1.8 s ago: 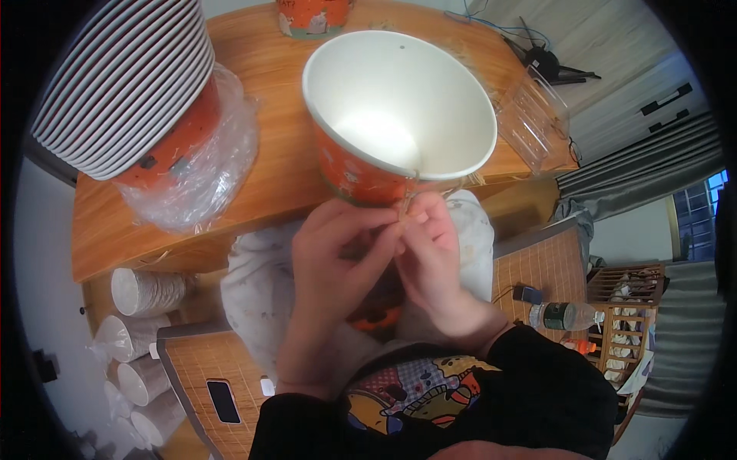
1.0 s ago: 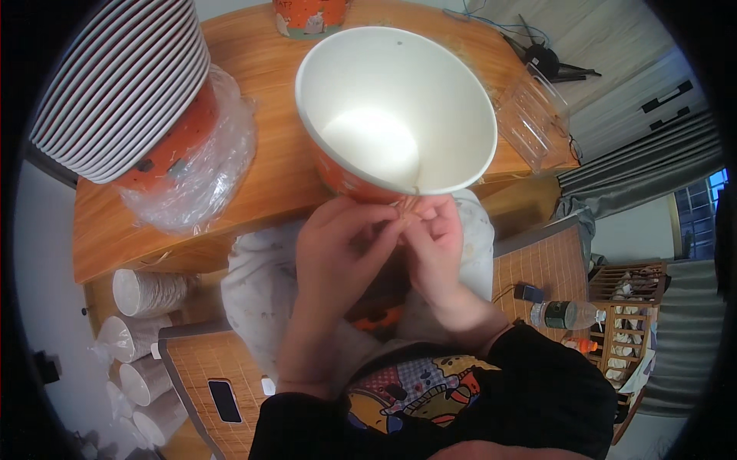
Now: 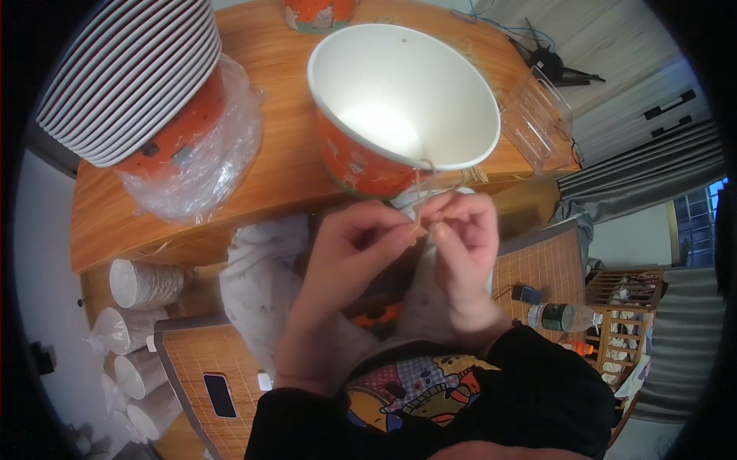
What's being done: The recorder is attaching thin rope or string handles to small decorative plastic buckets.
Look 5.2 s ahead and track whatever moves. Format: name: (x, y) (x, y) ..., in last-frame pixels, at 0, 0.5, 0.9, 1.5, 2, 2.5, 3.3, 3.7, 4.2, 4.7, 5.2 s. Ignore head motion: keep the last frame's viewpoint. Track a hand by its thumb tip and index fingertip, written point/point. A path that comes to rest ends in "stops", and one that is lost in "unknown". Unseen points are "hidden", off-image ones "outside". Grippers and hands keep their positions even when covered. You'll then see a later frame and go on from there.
piece of twine: (418, 201) (418, 204) (418, 200) (417, 199) (401, 207) stops
left hand: (408, 236)/(411, 231) (414, 249)/(414, 244) (418, 256)/(418, 249) (425, 260)/(428, 252) (414, 244)/(417, 235) (413, 242)/(412, 231) (407, 239)/(402, 229) (405, 233)/(400, 229) (406, 235)/(400, 234) stops
right hand: (428, 229)/(448, 210) (422, 228)/(454, 206) (417, 226)/(451, 203) (417, 225)/(449, 205) (435, 253)/(441, 242) (427, 244)/(433, 235) (422, 240)/(428, 231) stops

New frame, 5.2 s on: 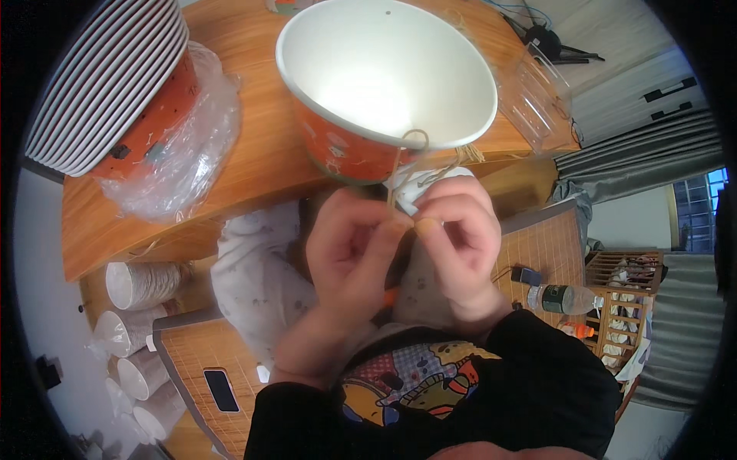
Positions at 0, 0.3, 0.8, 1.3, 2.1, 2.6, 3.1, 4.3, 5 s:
orange paper bucket: (383, 90) (383, 90) (383, 90) (383, 90) (385, 89) (395, 99) (413, 111) (431, 123) (447, 142)
piece of twine: (391, 193) (397, 193) (399, 201) (400, 204) (413, 209) (405, 263) (430, 214) (433, 228) (516, 261)
left hand: (399, 224)/(395, 221) (398, 220)/(396, 218) (405, 252)/(411, 237) (408, 253)/(409, 240) (401, 253)/(409, 241) (403, 238)/(411, 227) (411, 234)/(416, 218) (417, 240)/(414, 230) (393, 238)/(385, 239)
right hand: (415, 222)/(420, 216) (404, 236)/(408, 225) (405, 260)/(408, 250) (398, 257)/(406, 245) (394, 295)/(393, 290) (392, 321)/(387, 317) (394, 322)/(387, 316) (386, 332)/(378, 326) (609, 284)/(592, 275)

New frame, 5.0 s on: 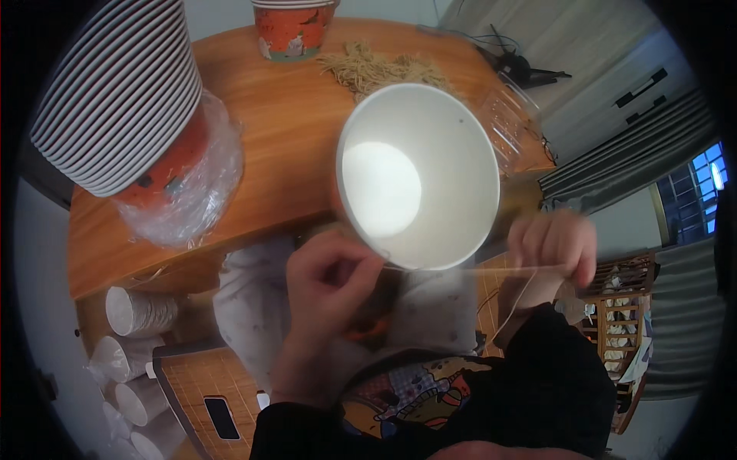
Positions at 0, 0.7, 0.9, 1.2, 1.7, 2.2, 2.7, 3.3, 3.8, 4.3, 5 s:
orange paper bucket: (417, 176) (412, 193) (395, 165) (393, 149) (360, 149) stops
piece of twine: (484, 270) (433, 210) (429, 142) (409, 156) (386, 176) (434, 171) (449, 165) (442, 157) (441, 155) (441, 153) (435, 147)
left hand: (378, 260)/(370, 261) (324, 236)/(327, 249) (274, 236)/(298, 252) (317, 260)/(348, 282) (368, 250)/(392, 255) (386, 262)/(415, 252) (345, 270)/(376, 289) (397, 283)/(437, 284) (413, 305)/(415, 298) (380, 251)/(380, 257) (375, 244)/(376, 249)
right hand: (575, 279)/(560, 275) (523, 184)/(515, 194) (528, 228)/(515, 233) (449, 263)/(448, 266) (400, 292)/(394, 283) (481, 257)/(466, 256) (494, 217)/(482, 218) (416, 293)/(443, 253) (418, 314)/(472, 251) (453, 282)/(481, 239) (462, 273)/(495, 256)

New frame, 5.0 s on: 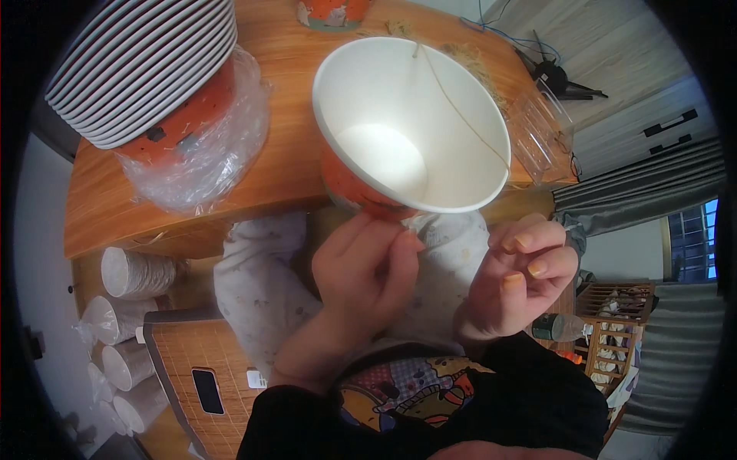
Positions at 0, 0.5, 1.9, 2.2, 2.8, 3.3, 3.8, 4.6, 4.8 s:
piece of twine: (486, 144) (480, 139) (483, 141) (484, 142) (483, 154) (479, 159) stops
left hand: (407, 235)/(408, 241) (422, 229)/(422, 232) (411, 249)/(417, 242) (402, 244)/(409, 232) (400, 245)/(399, 224) (412, 249)/(406, 232) (408, 246)/(402, 235) (419, 260)/(419, 235) (413, 255)/(416, 236)
right hand: (497, 280)/(533, 268) (474, 237)/(496, 223) (430, 305)/(444, 309) (430, 237)/(448, 234) (418, 253)/(466, 226) (415, 259)/(440, 247) (422, 250)/(460, 227) (414, 256)/(448, 255) (412, 258)/(447, 254)

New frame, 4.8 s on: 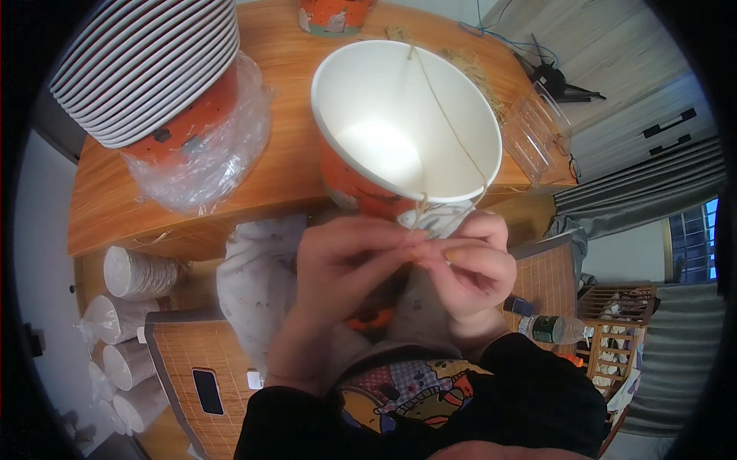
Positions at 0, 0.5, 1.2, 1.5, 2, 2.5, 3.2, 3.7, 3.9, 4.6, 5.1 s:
piece of twine: (473, 161) (467, 155) (454, 161) (454, 162) (443, 161) (419, 169) (422, 170) stops
left hand: (410, 254)/(412, 235) (393, 242)/(386, 226) (401, 251)/(397, 229) (401, 249)/(393, 230) (384, 243)/(378, 231) (384, 246)/(380, 233) (380, 245)/(380, 228) (370, 242)/(376, 222) (369, 241)/(375, 223) (386, 249)/(386, 237) (391, 249)/(390, 238)
right hand: (409, 257)/(442, 252) (403, 251)/(444, 249) (410, 241)/(451, 230) (416, 247)/(453, 249) (400, 250)/(427, 255) (394, 252)/(411, 254) (398, 248)/(430, 264) (401, 248)/(447, 277) (400, 247)/(450, 279) (404, 247)/(436, 273) (408, 249)/(440, 272)

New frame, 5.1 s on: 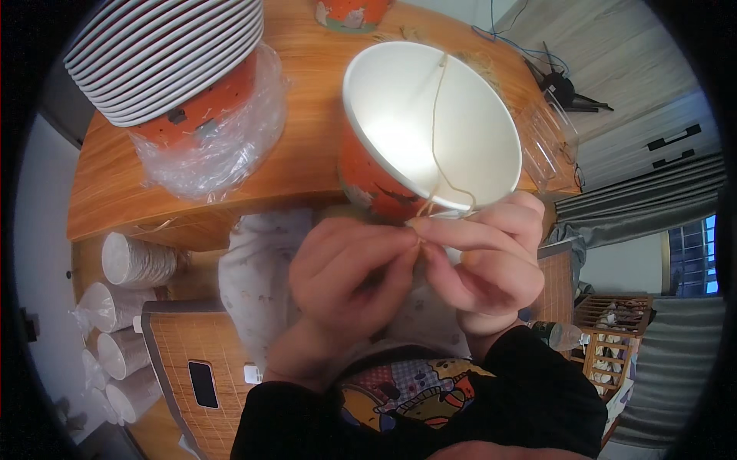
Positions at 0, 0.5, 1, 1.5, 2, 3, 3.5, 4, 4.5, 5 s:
piece of twine: (442, 174) (448, 176) (464, 174) (474, 171) (474, 174) (471, 178) stops
left hand: (406, 246)/(407, 235) (405, 241)/(411, 231) (417, 241)/(414, 216) (412, 234)/(419, 220) (416, 242)/(418, 228) (421, 245)/(417, 227) (419, 246)/(428, 234) (410, 244)/(422, 234) (414, 244)/(420, 235) (420, 244)/(421, 238)
right hand: (423, 247)/(453, 271) (437, 238)/(465, 244) (442, 242)/(483, 225) (433, 231)/(467, 215) (429, 248)/(465, 233) (430, 256)/(473, 237) (440, 247)/(488, 236) (434, 247)/(484, 240) (436, 247)/(483, 253) (433, 246)/(476, 250)

